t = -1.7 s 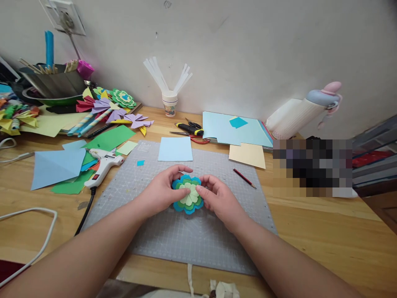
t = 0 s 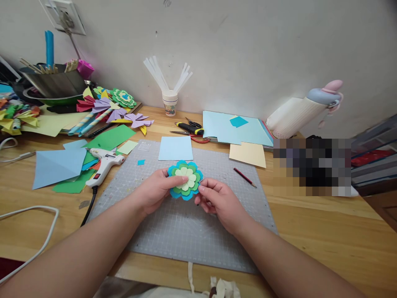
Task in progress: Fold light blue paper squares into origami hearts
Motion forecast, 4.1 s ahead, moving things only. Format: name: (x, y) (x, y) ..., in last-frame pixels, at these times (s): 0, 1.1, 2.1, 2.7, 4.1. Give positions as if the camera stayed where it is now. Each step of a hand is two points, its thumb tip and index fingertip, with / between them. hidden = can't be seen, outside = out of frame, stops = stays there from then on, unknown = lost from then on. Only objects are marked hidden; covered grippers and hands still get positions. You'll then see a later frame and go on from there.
layered blue and green paper flower: (185, 180) (190, 191) (189, 192) (192, 189) (179, 170)
left hand: (191, 178)/(193, 177) (197, 191)/(197, 191) (195, 194)/(196, 192) (197, 193)/(195, 189) (186, 169)/(183, 168)
right hand: (197, 185)/(201, 194) (203, 181)/(205, 196) (202, 182)/(203, 198) (196, 188)/(196, 188) (203, 178)/(202, 185)

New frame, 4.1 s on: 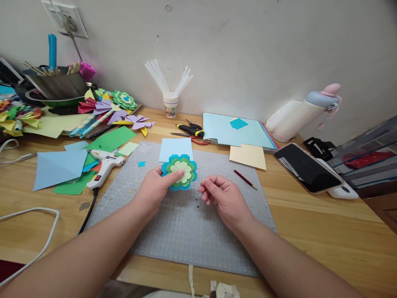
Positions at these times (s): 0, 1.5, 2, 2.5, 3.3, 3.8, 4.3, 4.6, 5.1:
layered blue and green paper flower: (180, 172) (189, 189) stops
left hand: (187, 171)/(184, 170) (190, 182)/(192, 185) (190, 185)/(190, 188) (190, 181)/(192, 181) (185, 182)/(189, 188) (178, 171)/(179, 180) (195, 192)/(202, 188) (205, 204)/(206, 202) (205, 199)/(209, 186)
right hand: (204, 180)/(203, 187) (209, 183)/(188, 188) (211, 183)/(188, 190) (216, 177)/(188, 183) (209, 187)/(183, 198) (215, 175)/(185, 183) (221, 166)/(191, 170) (224, 167)/(189, 168) (233, 162)/(200, 158)

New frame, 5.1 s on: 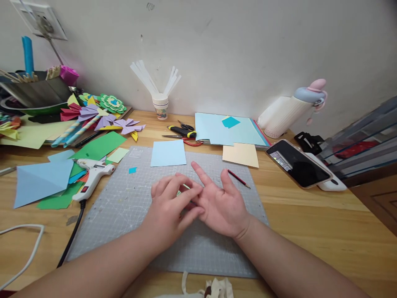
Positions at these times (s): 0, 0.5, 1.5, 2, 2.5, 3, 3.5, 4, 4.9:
left hand: (198, 204)/(201, 191) (164, 178)/(168, 185) (170, 192)/(174, 192) (175, 202)/(179, 207) (155, 208)/(155, 215) (119, 201)/(125, 191) (140, 199)/(137, 174) (184, 184)/(179, 170) (177, 189)/(182, 187)
right hand: (223, 166)/(191, 162) (224, 167)/(210, 176) (188, 209)/(175, 200) (188, 211)/(177, 193) (188, 209)/(178, 189) (181, 211)/(186, 168) (180, 211)/(179, 167) (185, 192)/(194, 158) (199, 193)/(199, 187)

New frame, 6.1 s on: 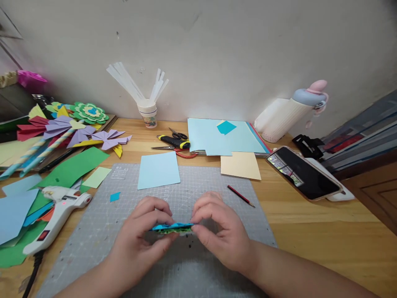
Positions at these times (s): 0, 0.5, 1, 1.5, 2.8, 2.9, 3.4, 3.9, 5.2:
layered blue and green paper flower: (174, 228) (176, 237) (174, 232) (176, 234) (175, 235) (175, 232) (208, 183) (209, 173) (203, 178)
light blue paper square: (159, 170) (159, 170) (159, 170) (159, 170) (159, 170) (159, 170) (159, 170) (159, 168) (183, 227)
left hand: (170, 228)/(173, 230) (184, 233)/(178, 234) (182, 229)/(178, 228) (184, 233)/(182, 229) (183, 232)/(176, 237) (181, 230)/(177, 234) (161, 200)/(158, 187) (181, 182)/(180, 172) (177, 260)/(180, 265)
right hand: (196, 227)/(195, 228) (191, 225)/(198, 229) (188, 221)/(195, 222) (189, 217)/(196, 220) (184, 233)/(188, 228) (182, 237)/(186, 222) (213, 179)/(218, 164) (214, 172)/(219, 158) (194, 215)/(201, 174)

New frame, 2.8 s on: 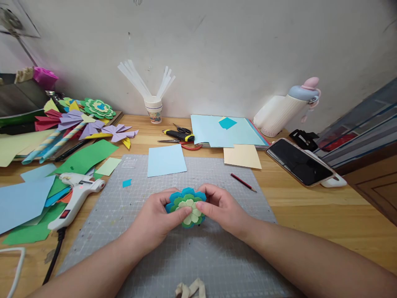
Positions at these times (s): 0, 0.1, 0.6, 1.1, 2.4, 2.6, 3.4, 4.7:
layered blue and green paper flower: (187, 207) (187, 205) (213, 167) (212, 161) stops
light blue paper square: (166, 160) (166, 160) (166, 160) (166, 158) (192, 204) (190, 207) (186, 219) (179, 227)
left hand: (193, 206)/(186, 212) (192, 204)/(187, 210) (170, 183)/(167, 173) (187, 170)/(185, 161) (190, 228)/(192, 233) (178, 216)/(183, 222) (179, 211)/(181, 210) (185, 232)/(190, 242)
right hand: (195, 204)/(197, 203) (194, 209)/(195, 199) (217, 164)/(222, 152) (218, 160)/(221, 148) (201, 194)/(206, 161) (199, 196)/(202, 162) (210, 202)/(211, 217) (194, 229)/(203, 249)

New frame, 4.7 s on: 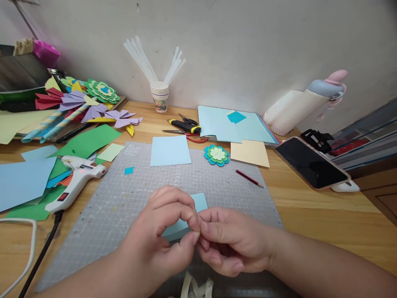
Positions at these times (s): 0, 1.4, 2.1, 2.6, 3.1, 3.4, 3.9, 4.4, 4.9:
light blue paper square: (183, 219) (188, 215) (181, 222) (182, 235) stops
left hand: (189, 226)/(195, 236) (189, 226)/(194, 241) (191, 221)/(204, 211) (195, 234)/(215, 237) (196, 239)/(209, 243) (200, 238)/(215, 241) (199, 232)/(201, 247) (221, 265)/(214, 267) (221, 273)/(214, 278)
right hand: (199, 224)/(207, 245) (197, 223)/(201, 249) (206, 219)/(215, 266) (206, 224)/(247, 292) (198, 238)/(265, 297) (204, 236)/outside (213, 255)/(211, 271) (214, 267)/(213, 257) (217, 269)/(218, 259)

